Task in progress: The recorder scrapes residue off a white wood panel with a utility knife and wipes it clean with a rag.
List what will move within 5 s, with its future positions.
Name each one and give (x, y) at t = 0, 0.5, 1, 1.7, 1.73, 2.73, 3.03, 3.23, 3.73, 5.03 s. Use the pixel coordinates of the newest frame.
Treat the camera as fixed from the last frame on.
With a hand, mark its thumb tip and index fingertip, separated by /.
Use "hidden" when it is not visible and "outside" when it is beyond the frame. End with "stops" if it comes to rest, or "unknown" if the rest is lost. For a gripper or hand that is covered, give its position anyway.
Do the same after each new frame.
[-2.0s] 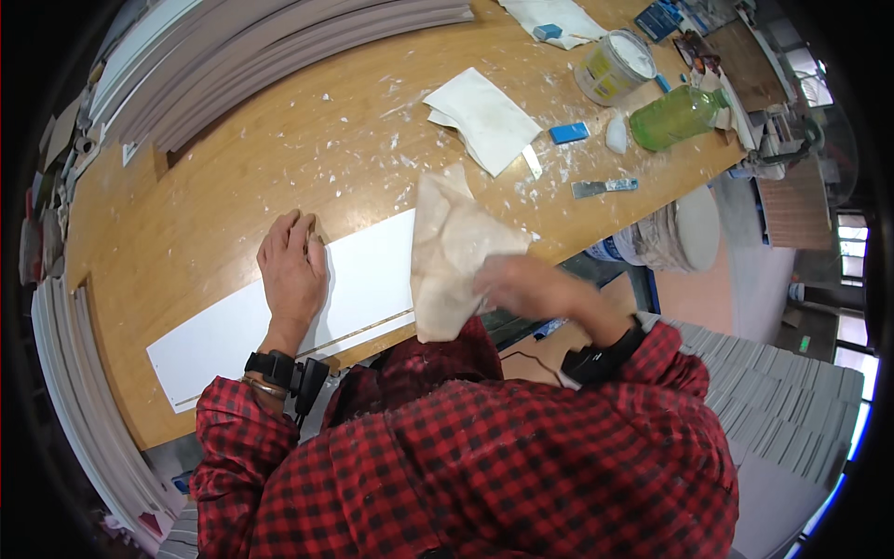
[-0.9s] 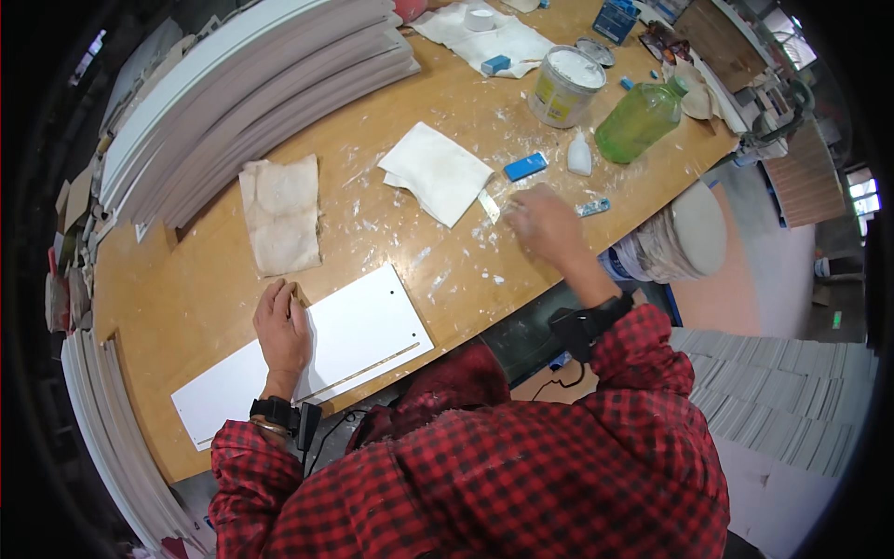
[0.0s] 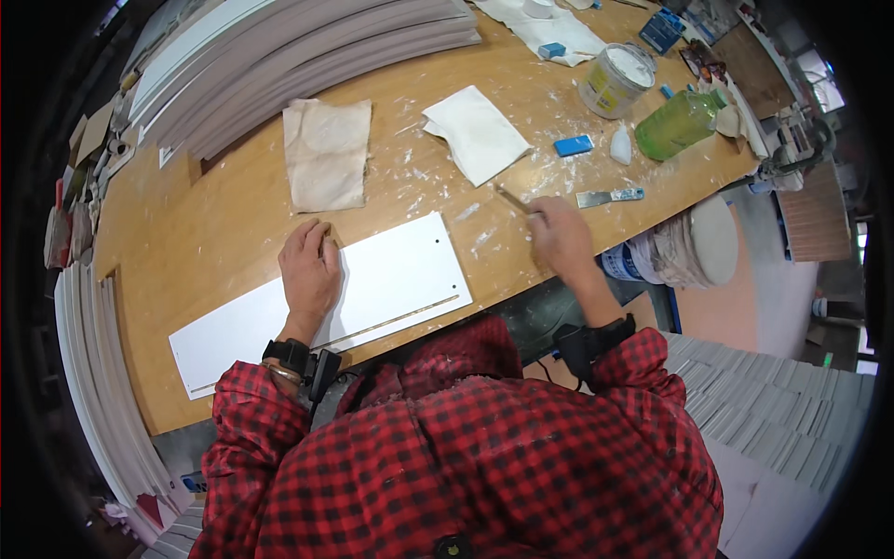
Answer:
white wood panel: (321, 300) (303, 311) (303, 305) (327, 296) (330, 296) (320, 307) (313, 326) (296, 332) (278, 347) (266, 341)
utility knife blade: (517, 203) (345, 303) (430, 271) (491, 265) (494, 263) (413, 271) (284, 340) (317, 317) (417, 253) (199, 403)
left hand: (326, 243)/(325, 227) (322, 240)/(322, 219) (299, 332)/(282, 283) (296, 373)/(273, 295) (299, 372)/(275, 294) (279, 353)/(255, 298) (204, 356)/(195, 332) (204, 347)/(203, 324) (224, 397)/(205, 373) (269, 421)/(253, 397)
right hand: (529, 218)/(527, 209) (385, 308)/(381, 298) (462, 278)/(463, 268) (485, 282)/(482, 269) (494, 274)/(492, 261) (440, 292)/(437, 274) (330, 346)/(318, 330) (245, 423)/(240, 418) (433, 265)/(438, 243) (225, 391)/(215, 389)

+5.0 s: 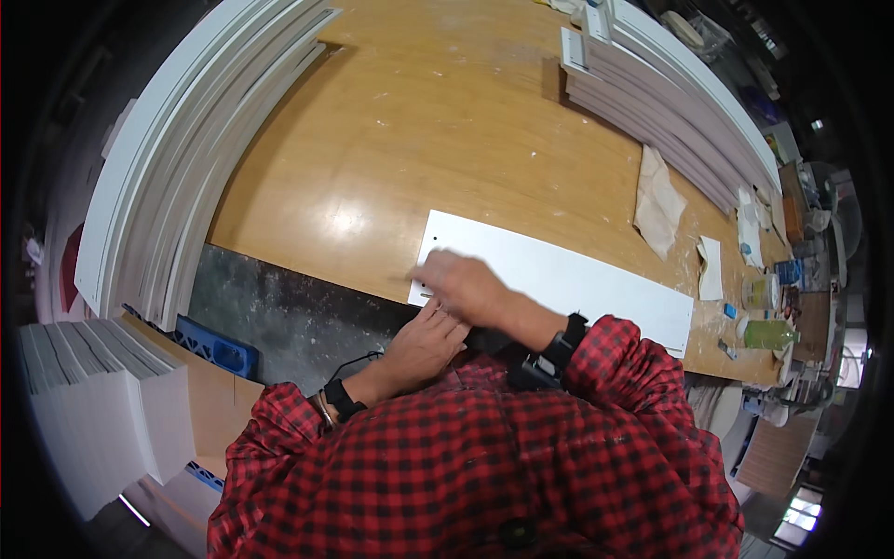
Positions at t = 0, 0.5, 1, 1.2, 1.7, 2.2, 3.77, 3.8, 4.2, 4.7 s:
white wood panel: (566, 286) (571, 285) (574, 298) (582, 296) (584, 295) (607, 312) (585, 282) (573, 278) (564, 280) (563, 281)
utility knife blade: (416, 274) (410, 232) (677, 294) (647, 286) (713, 321) (717, 331) (715, 322) (714, 320) (691, 334) (676, 285)
left hand: (459, 348)/(472, 315) (463, 351)/(477, 314) (453, 345)/(476, 308) (496, 348)/(529, 295) (519, 342)/(563, 267) (491, 273)/(525, 259) (616, 266)/(614, 240) (602, 255)/(595, 227) (589, 249)/(578, 221) (596, 251)/(583, 224)
right hand: (432, 283)/(418, 271) (444, 242)/(434, 227) (661, 303)/(664, 296) (635, 299)/(639, 283) (694, 322)/(705, 312) (682, 335)/(669, 324) (695, 330)/(702, 321) (694, 330)/(700, 320) (687, 341)/(686, 332) (666, 284)/(667, 279)

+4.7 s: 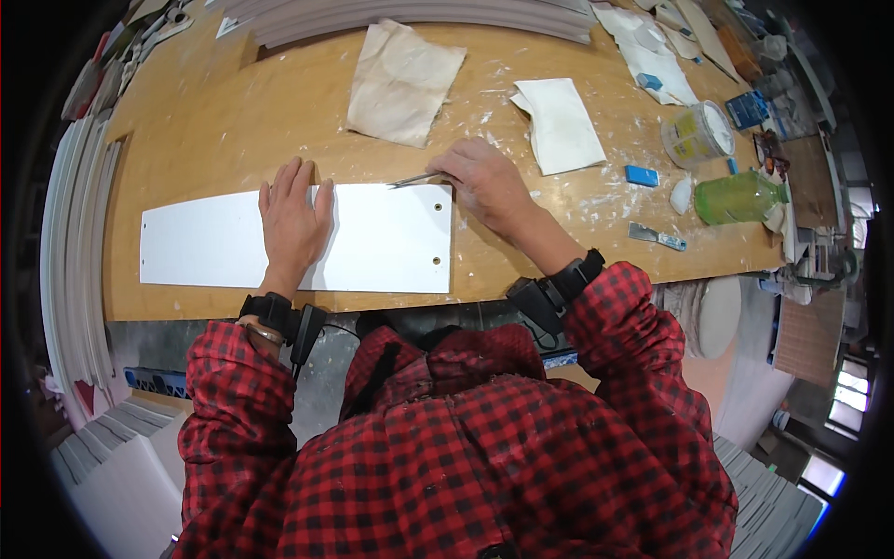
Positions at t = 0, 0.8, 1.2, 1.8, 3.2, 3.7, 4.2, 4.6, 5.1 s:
utility knife blade: (416, 179) (428, 250) (420, 284) (434, 212) (430, 246) (430, 262) (397, 282) (438, 261) (356, 267)
left hand: (324, 187)/(305, 165) (322, 187)/(304, 165) (319, 187)/(303, 165) (318, 183)/(301, 162) (338, 197)/(340, 172) (337, 196)/(343, 174) (337, 210)/(341, 176) (337, 220)/(339, 183) (301, 198)/(306, 174)
right hand: (448, 178)/(444, 170) (461, 246)/(451, 242) (451, 285)/(441, 274) (455, 225)/(448, 216) (466, 258)/(466, 243) (455, 284)/(454, 270) (427, 293)/(430, 283) (467, 275)/(470, 260) (387, 283)/(387, 267)

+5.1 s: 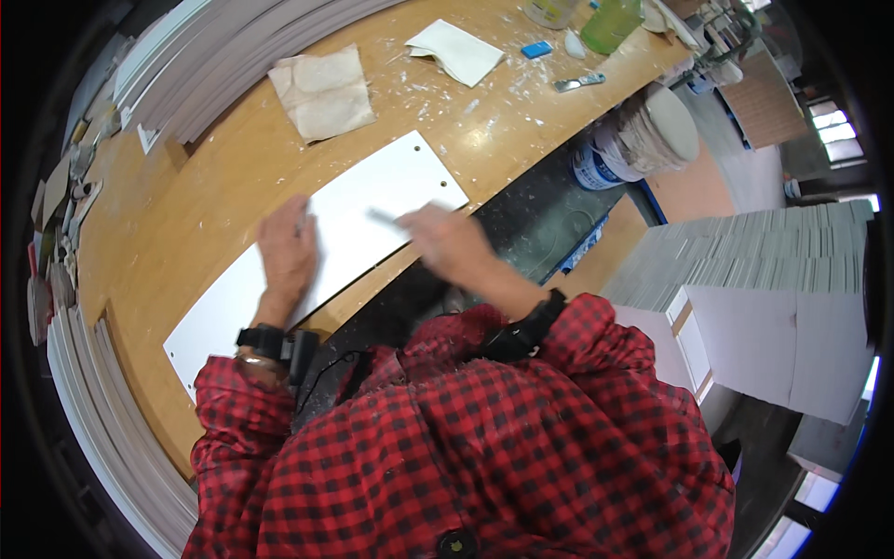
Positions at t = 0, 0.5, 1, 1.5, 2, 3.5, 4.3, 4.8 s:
white wood panel: (307, 259) (323, 263) (319, 263) (355, 232) (354, 237) (345, 251) (339, 258) (365, 242)
utility knife blade: (388, 219) (394, 221) (473, 168) (347, 282) (406, 183) (382, 243) (312, 240) (496, 87)
left hand: (300, 224)/(292, 205) (202, 354)/(183, 341) (186, 376)/(172, 365) (209, 364)/(195, 354) (214, 358)/(202, 345) (210, 346)/(211, 335) (243, 353)/(226, 332) (249, 361)/(233, 338)
right hand: (417, 231)/(408, 220) (415, 238)/(406, 227) (487, 187)/(485, 177) (376, 292)/(374, 289) (430, 203)/(419, 191) (403, 258)/(402, 252) (331, 258)/(321, 245) (501, 100)/(502, 96)

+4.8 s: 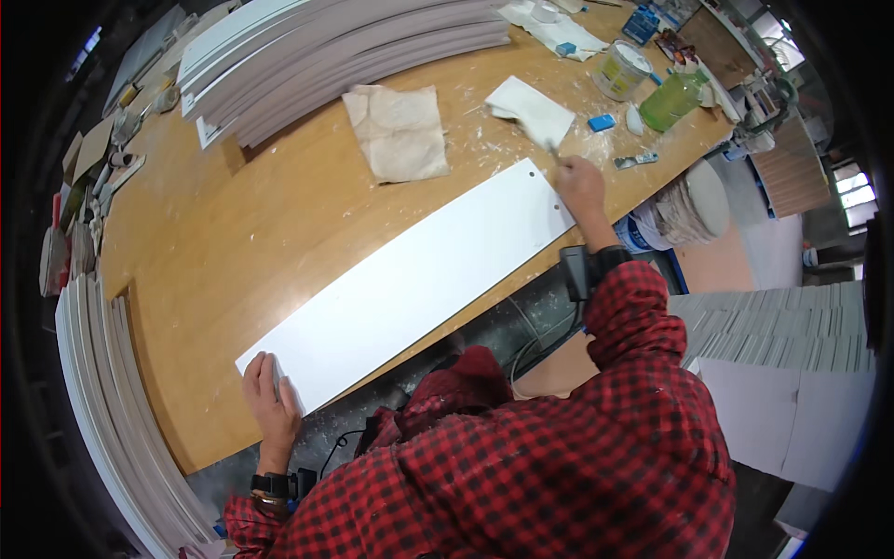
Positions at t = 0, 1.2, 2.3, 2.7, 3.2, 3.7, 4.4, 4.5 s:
white wood panel: (412, 286) (413, 270) (410, 283) (404, 289) (409, 283) (403, 303) (389, 272) (388, 273)
utility knife blade: (556, 155) (232, 343) (269, 349) (527, 156) (576, 174) stops
blue-handled putty knife: (636, 159) (636, 159) (636, 159) (636, 159) (636, 159) (607, 157) (272, 265) (274, 266)
left hand: (280, 382)/(267, 356) (398, 376)/(391, 347) (346, 371)/(315, 341) (240, 379)/(210, 371) (334, 291)/(303, 272) (246, 369)/(238, 386) (367, 285)/(336, 258) (367, 286)/(335, 257)
right hand: (558, 169)/(560, 164) (261, 345)/(252, 341) (307, 346)/(293, 342) (538, 173)/(535, 162) (598, 175)/(590, 163) (607, 167)/(597, 158) (285, 263)/(270, 262) (285, 261)/(269, 260)

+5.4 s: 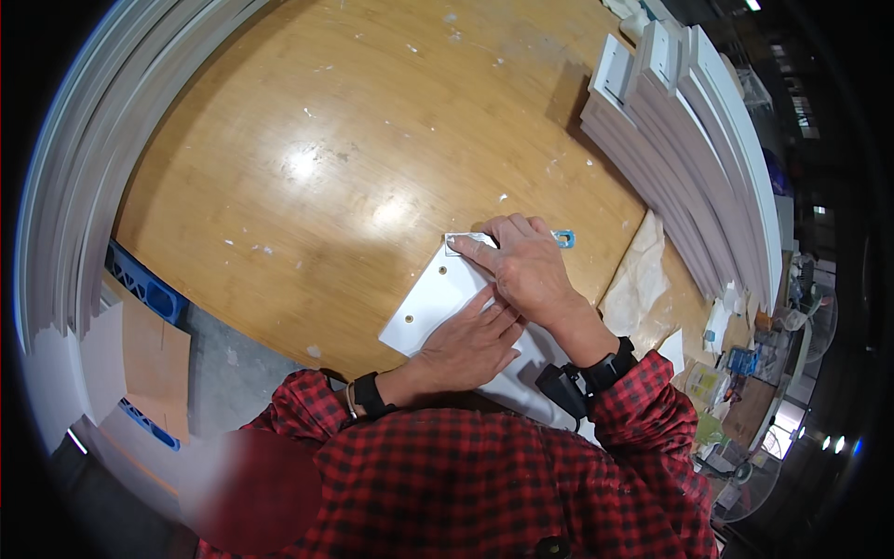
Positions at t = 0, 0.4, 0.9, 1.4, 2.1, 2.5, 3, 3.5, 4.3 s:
white wood panel: (503, 347) (502, 350) (498, 357) (487, 357) (543, 382) (453, 324) (434, 319) (437, 332) (484, 340)
blue-handled putty knife: (506, 242) (512, 238) (549, 268) (573, 333) (626, 404) (626, 400) (626, 400) (626, 400) hidden
small blue block: (669, 396) (669, 396) (669, 396) (669, 396) (669, 396) (660, 387) (696, 377) (707, 350) (645, 357)
left hand: (516, 354)/(525, 315) (517, 354)/(524, 315) (474, 338)/(489, 298) (419, 285)/(439, 254) (569, 399)/(596, 378) (389, 260)/(378, 217) (317, 239)/(289, 206) (314, 250)/(290, 221) (513, 351)/(522, 314)
right hand: (488, 261)/(459, 243) (494, 260)/(467, 242) (555, 279)/(548, 289) (596, 354)/(588, 355) (637, 420)/(646, 411) (656, 396)/(666, 383) (699, 377)/(692, 373) (714, 351)/(705, 347) (626, 370)/(633, 335)

